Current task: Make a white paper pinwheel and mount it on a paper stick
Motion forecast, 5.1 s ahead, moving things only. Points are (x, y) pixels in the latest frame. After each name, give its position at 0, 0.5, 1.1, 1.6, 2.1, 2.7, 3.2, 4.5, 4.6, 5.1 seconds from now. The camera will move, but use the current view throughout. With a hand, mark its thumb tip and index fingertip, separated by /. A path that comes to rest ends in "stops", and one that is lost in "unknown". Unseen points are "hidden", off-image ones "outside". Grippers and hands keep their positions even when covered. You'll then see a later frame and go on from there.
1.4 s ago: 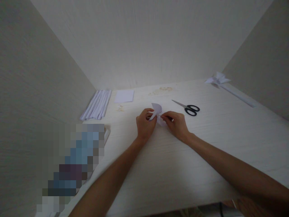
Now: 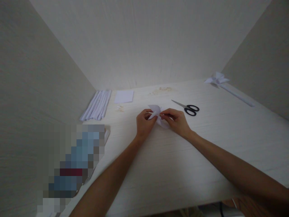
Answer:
right hand: (162, 116)/(160, 115) (164, 113)/(162, 114) (164, 112)/(163, 114) (164, 112)/(163, 115) (164, 112)/(164, 115) (164, 113)/(164, 115) (162, 116)/(162, 119) (161, 117)/(162, 122) stops

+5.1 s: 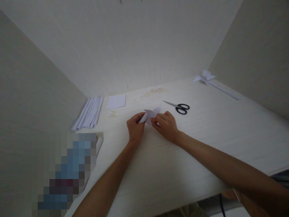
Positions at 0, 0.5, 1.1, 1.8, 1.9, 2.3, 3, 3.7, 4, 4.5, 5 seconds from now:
white paper pinwheel head: (149, 115) (150, 117) (151, 115) (150, 114) (150, 113) (150, 113) (149, 114) (151, 116) (149, 115) (155, 112) (156, 114)
left hand: (147, 117)/(147, 113) (146, 120)/(149, 114) (148, 118)/(149, 114) (148, 118)/(149, 114) (148, 118)/(149, 114) (148, 119)/(149, 114) (147, 119)/(148, 114) (149, 120)/(149, 114) (147, 118)/(147, 113) (148, 122)/(154, 112) (150, 124)/(156, 115)
right hand: (153, 119)/(155, 124) (153, 120)/(155, 124) (153, 119)/(155, 124) (153, 118)/(156, 123) (153, 118)/(156, 122) (152, 117)/(156, 122) (152, 119)/(154, 123) (153, 116)/(155, 119) (152, 119)/(154, 121) (156, 114)/(156, 117) (158, 115)/(158, 120)

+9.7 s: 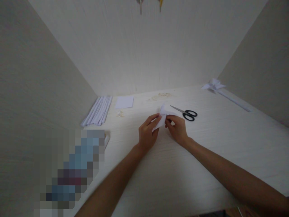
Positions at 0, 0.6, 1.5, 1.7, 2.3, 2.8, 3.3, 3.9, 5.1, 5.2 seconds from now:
white paper pinwheel head: (164, 115) (162, 113) (158, 117) (158, 117) (159, 116) (159, 118) (159, 119) (158, 119) (154, 118) (151, 116)
left hand: (157, 125)/(163, 117) (152, 129)/(160, 113) (154, 119)/(156, 118) (154, 120)/(157, 120) (154, 123)/(157, 125) (156, 125)/(158, 128) (155, 127)/(159, 130) (155, 127)/(158, 129) (153, 123)/(156, 125) (153, 121)/(155, 124)
right hand: (165, 119)/(163, 124) (167, 117)/(163, 118) (165, 119)/(161, 122) (165, 119)/(160, 120) (163, 117)/(163, 116) (164, 117)/(164, 119) (164, 117)/(164, 119) (163, 118)/(164, 120) (165, 115)/(163, 115) (166, 114)/(164, 115)

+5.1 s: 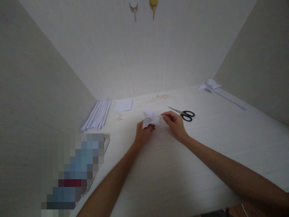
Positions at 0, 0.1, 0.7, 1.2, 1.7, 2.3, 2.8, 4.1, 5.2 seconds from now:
white paper pinwheel head: (153, 120) (150, 118) (148, 118) (148, 116) (147, 117) (145, 118) (145, 117) (158, 120) (158, 123)
left hand: (152, 124)/(154, 127) (152, 122)/(154, 126) (151, 122)/(153, 124) (149, 120)/(151, 123) (149, 121)/(149, 122) (150, 121)/(148, 123) (148, 120)/(148, 120) (153, 121)/(153, 122) (153, 121)/(153, 121)
right hand: (163, 117)/(161, 117) (164, 116)/(162, 116) (165, 123)/(163, 117) (171, 115)/(171, 111) (171, 115)/(170, 112) (169, 116)/(169, 113) (168, 116)/(168, 113) (159, 121)/(161, 122) (159, 123)/(159, 124)

